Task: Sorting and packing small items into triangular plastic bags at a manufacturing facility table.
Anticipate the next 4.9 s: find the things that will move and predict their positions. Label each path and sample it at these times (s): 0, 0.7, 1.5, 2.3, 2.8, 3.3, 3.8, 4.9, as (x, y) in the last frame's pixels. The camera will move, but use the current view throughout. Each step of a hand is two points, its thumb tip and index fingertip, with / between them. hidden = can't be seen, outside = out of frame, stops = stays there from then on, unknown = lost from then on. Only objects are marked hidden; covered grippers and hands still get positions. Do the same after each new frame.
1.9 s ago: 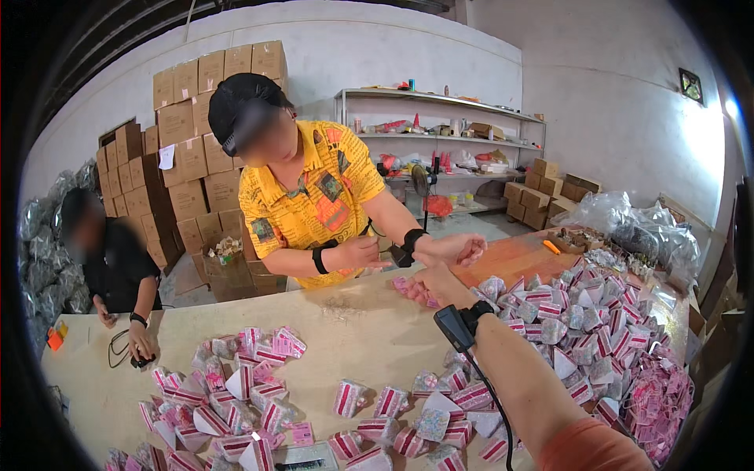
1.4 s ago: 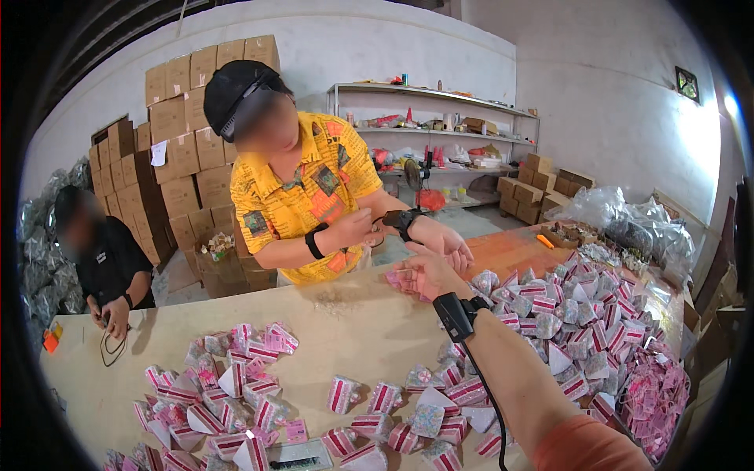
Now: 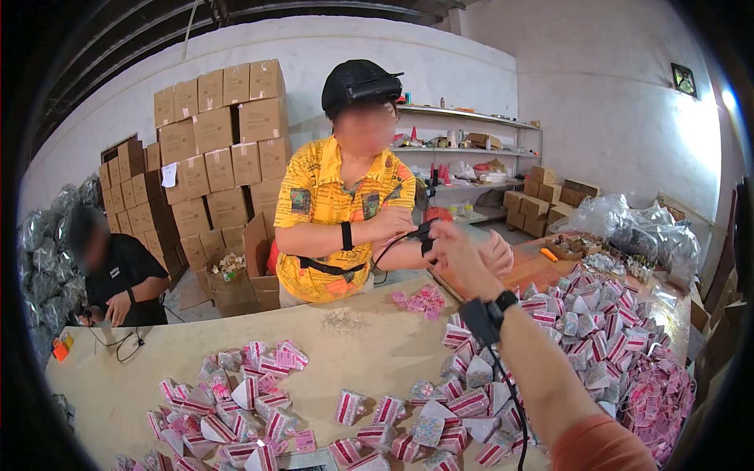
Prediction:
left hand: outside outside outside (419, 431)/(413, 421) (428, 335)/(411, 328) (433, 324)/(429, 320) stops
right hand: (436, 242)/(432, 226) (429, 266)/(428, 267) (443, 279)/(447, 271) (444, 318)/(453, 308) (460, 321)/(464, 306) stops

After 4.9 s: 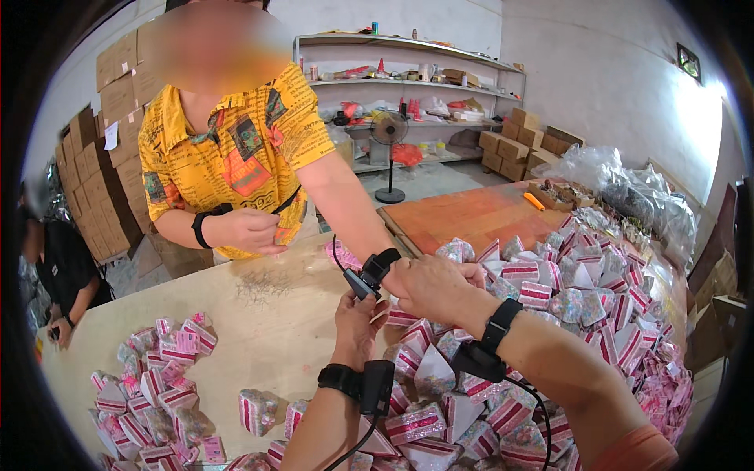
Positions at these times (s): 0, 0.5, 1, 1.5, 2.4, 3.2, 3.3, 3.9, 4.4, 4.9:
left hand: (371, 293)/(367, 287) (373, 284)/(367, 279) (376, 280)/(362, 274) (366, 280)/(365, 276) (377, 264)/(367, 261) (379, 272)/(368, 259) (379, 272)/(368, 259) (374, 264)/(366, 257) (371, 259)/(362, 250) (364, 298)/(353, 279)
right hand: (406, 298)/(408, 272) (409, 295)/(414, 267) (406, 291)/(410, 258) (402, 291)/(408, 257) (391, 259)/(397, 230) (408, 291)/(396, 260) (411, 292)/(395, 258) (409, 290)/(394, 254) (406, 280)/(398, 254) (388, 264)/(383, 237)

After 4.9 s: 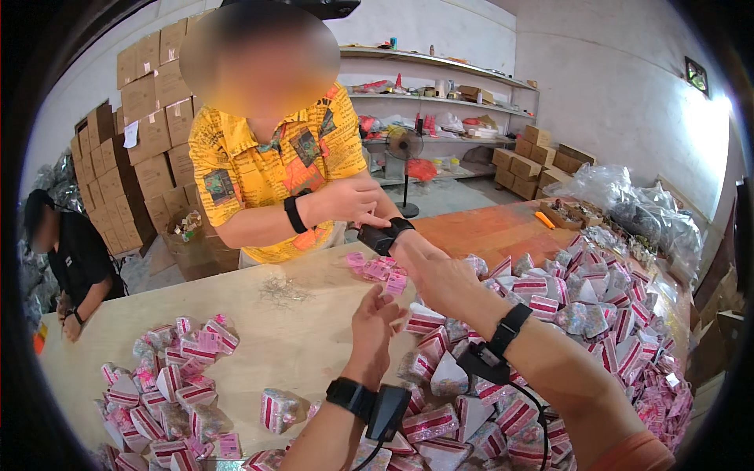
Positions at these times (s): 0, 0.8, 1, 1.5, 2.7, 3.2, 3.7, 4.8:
left hand: (395, 304)/(383, 286) outside outside outside outside outside outside outside
right hand: (418, 274)/(414, 250) (501, 358)/(483, 358) (495, 398)/(482, 399) outside outside outside outside unknown

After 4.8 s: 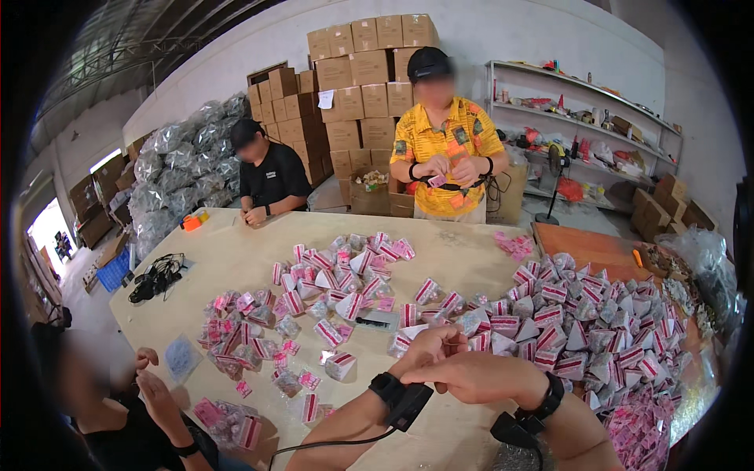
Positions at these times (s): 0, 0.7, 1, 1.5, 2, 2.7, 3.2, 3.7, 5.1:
left hand: (453, 327)/(459, 332) (441, 372)/(446, 378) (392, 428)/(398, 431) (397, 454)/(400, 460) (395, 455)/(399, 460) outside (407, 448)/(411, 455) outside outside
right hand: (451, 384)/(405, 379) (471, 386)/(442, 373) (495, 391)/(481, 385) (493, 406)/(482, 403) (484, 406)/(474, 403) (473, 411)/(463, 408) (482, 419)/(472, 419) (426, 433)/(420, 434) (414, 461)/(409, 466)

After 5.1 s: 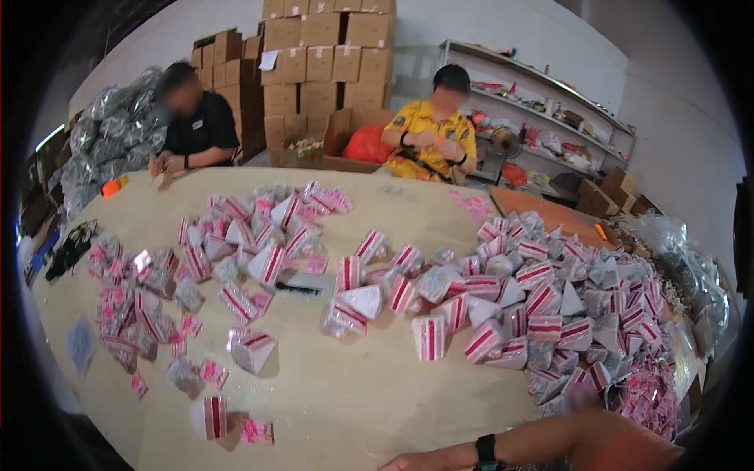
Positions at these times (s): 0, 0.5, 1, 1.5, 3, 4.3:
clear plastic bag of metal pins: (546, 451) (546, 451) (546, 451) (546, 451) (525, 459) (536, 464)
left hand: outside outside/(305, 466) outside outside outside/(455, 454) outside
right hand: outside outside outside outside outside/(563, 467) outside/(575, 464)

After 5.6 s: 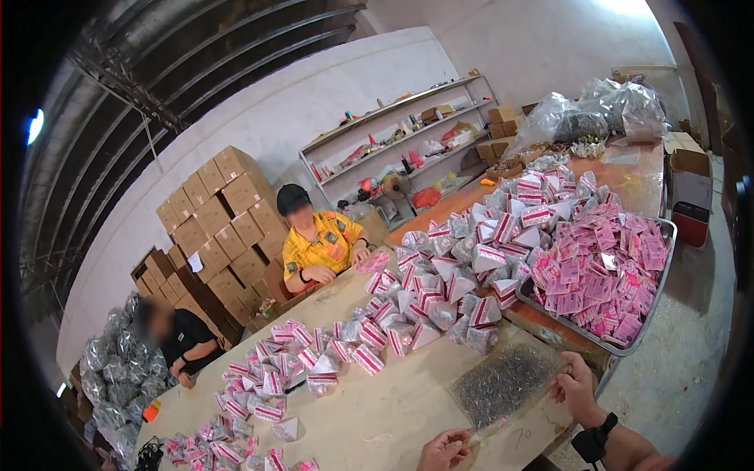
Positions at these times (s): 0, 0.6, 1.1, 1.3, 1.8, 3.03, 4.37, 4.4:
clear plastic bag of metal pins: (504, 385) (499, 383) (499, 387) (506, 383) (515, 374) (500, 378) (503, 369) (503, 369)
triangular packet with pink-striped label: hidden hidden hidden hidden (388, 369) (375, 394) stops
triangular packet with pink-striped label: hidden hidden hidden hidden (420, 374) (379, 421) stops
triangular packet with pink-striped label: hidden (390, 345) (390, 345) (390, 345) (367, 384) (333, 403) stops
left hand: (464, 444)/(468, 433) (470, 360)/(463, 332) (488, 332)/(483, 300) (482, 329)/(477, 307) (423, 358)/(417, 335) (480, 446)/(460, 420) (478, 427)/(461, 401) (476, 429)/(460, 404)
right hand: (563, 376)/(561, 357) (567, 381)/(564, 364) (565, 384)/(561, 378) (578, 377)/(575, 372) (584, 366)/(578, 366) (563, 377)/(558, 376) (557, 374)/(553, 378) (558, 373)/(554, 377)

